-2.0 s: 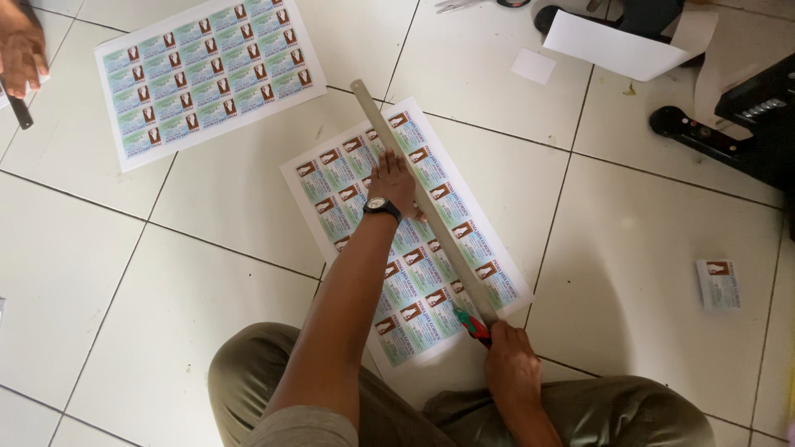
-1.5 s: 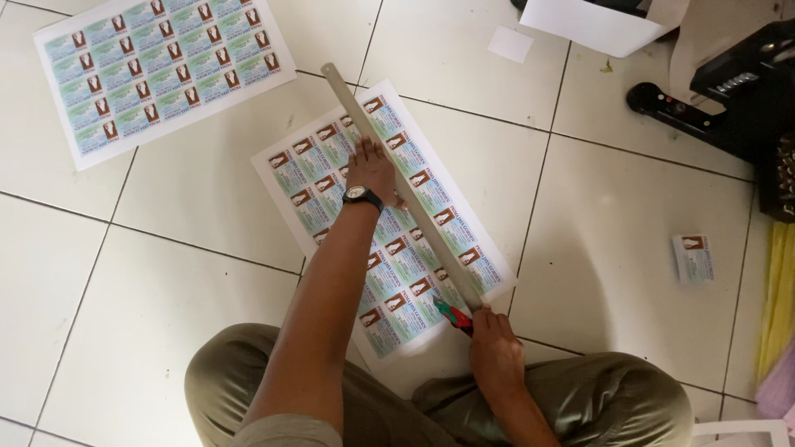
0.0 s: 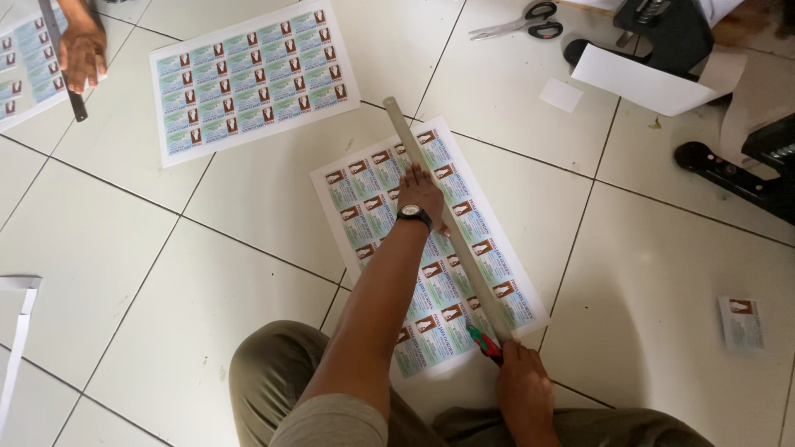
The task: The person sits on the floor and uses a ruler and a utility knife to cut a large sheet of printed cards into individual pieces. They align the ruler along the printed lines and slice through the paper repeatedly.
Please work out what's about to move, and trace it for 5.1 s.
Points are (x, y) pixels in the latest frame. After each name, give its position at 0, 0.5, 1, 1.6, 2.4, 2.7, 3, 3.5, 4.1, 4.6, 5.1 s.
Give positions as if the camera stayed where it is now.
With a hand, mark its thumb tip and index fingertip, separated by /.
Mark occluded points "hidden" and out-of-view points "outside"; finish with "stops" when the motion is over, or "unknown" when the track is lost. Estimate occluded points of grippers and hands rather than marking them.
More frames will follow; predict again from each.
red and green utility knife: (488, 345) (489, 344) (489, 345) (481, 186) (429, 147) (427, 146) (418, 145) (418, 150) (435, 186) (465, 242) (496, 300)
right hand: (511, 364)/(506, 351) (511, 363)/(508, 352) (506, 363)/(508, 352) (470, 199)/(475, 200) (430, 153)/(433, 135) (429, 154)/(430, 135) (423, 162)/(423, 135) (422, 162)/(420, 144) (441, 197)/(435, 185) (471, 263)/(464, 238) (508, 325)/(502, 295)

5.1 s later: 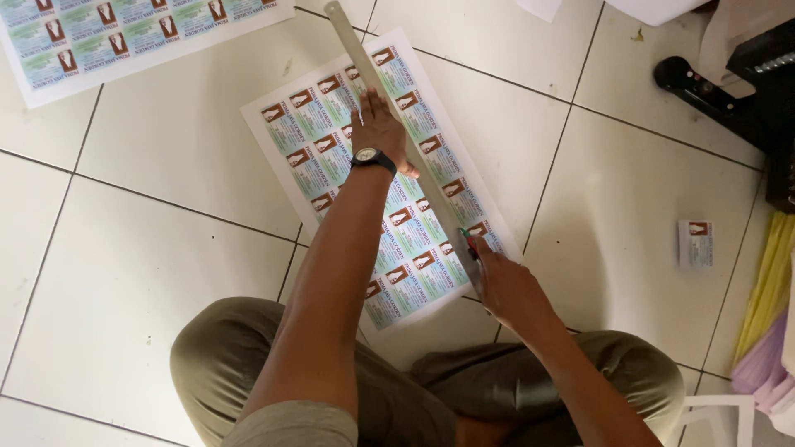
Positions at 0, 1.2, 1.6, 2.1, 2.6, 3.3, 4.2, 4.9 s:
red and green utility knife: (472, 247) (497, 296) (501, 298) (520, 283) (474, 271) (468, 269) stops
large sheet of printed cards: (381, 181) (381, 181) (381, 181) (381, 181) (394, 197) (429, 193) stops
left hand: (419, 181)/(382, 102) (414, 180)/(380, 96) (414, 180)/(382, 98) (415, 177)/(380, 98) (362, 218)/(323, 195) (344, 200)/(350, 186) (353, 216)/(358, 219) (353, 212)/(359, 216)
right hand: (486, 273)/(477, 241) (515, 325)/(504, 290) (516, 325)/(504, 291) (530, 314)/(525, 278) (492, 299)/(494, 289) (478, 295)/(488, 284) stops

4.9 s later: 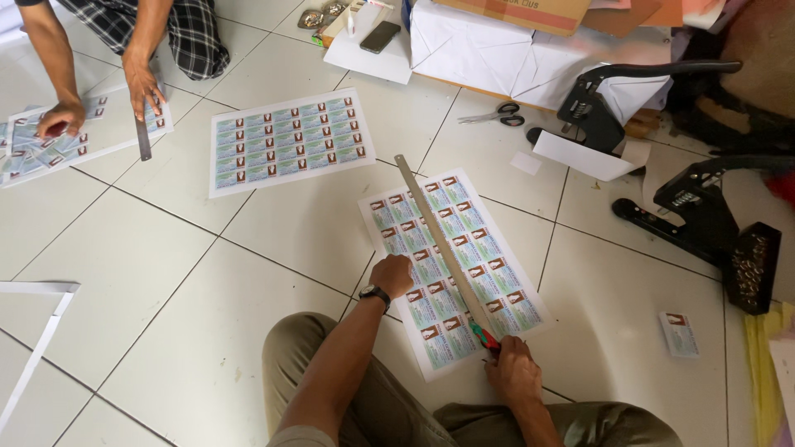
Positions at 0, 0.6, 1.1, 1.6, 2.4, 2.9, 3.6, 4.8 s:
left hand: (399, 278)/(403, 281) (402, 279)/(412, 276) (401, 272)/(409, 266) (402, 272)/(410, 269) (432, 302)/(420, 249) (433, 306)/(412, 250) stops

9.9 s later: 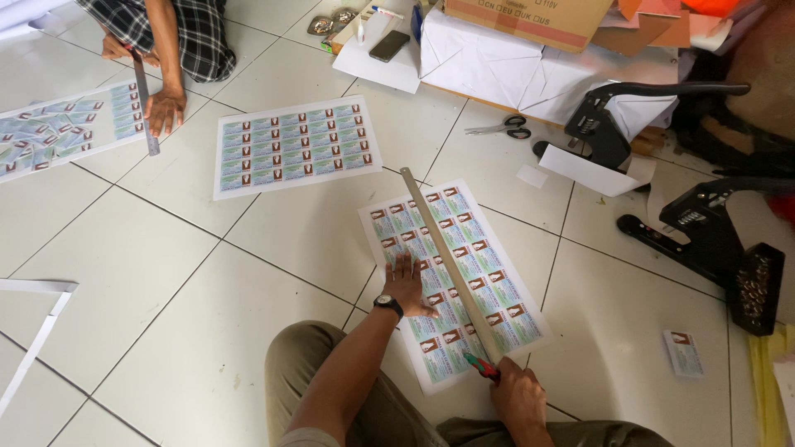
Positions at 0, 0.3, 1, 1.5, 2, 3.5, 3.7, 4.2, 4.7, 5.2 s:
left hand: (437, 318)/(416, 261) (437, 319)/(416, 260) (437, 318)/(416, 260) (444, 275)/(422, 251) (447, 250)/(429, 224) stops

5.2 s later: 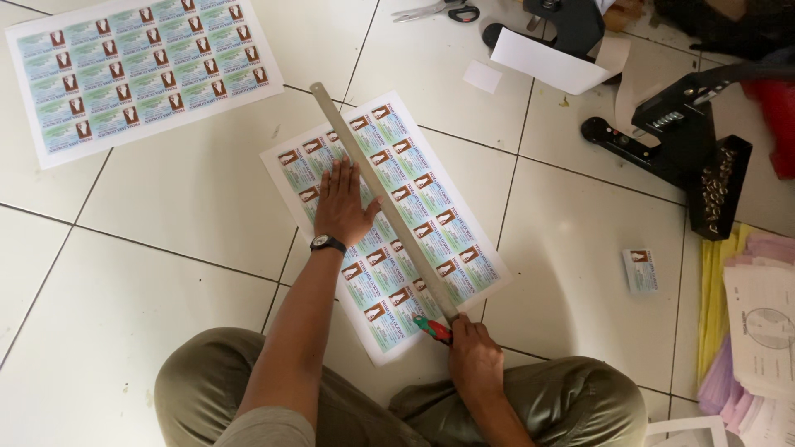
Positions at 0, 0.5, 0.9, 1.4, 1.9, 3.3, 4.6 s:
left hand: (380, 196)/(354, 163) (381, 196)/(354, 163) (381, 196)/(355, 164) (381, 196)/(355, 163) (381, 195)/(355, 163) (390, 217)/(358, 153) (389, 219)/(358, 154)

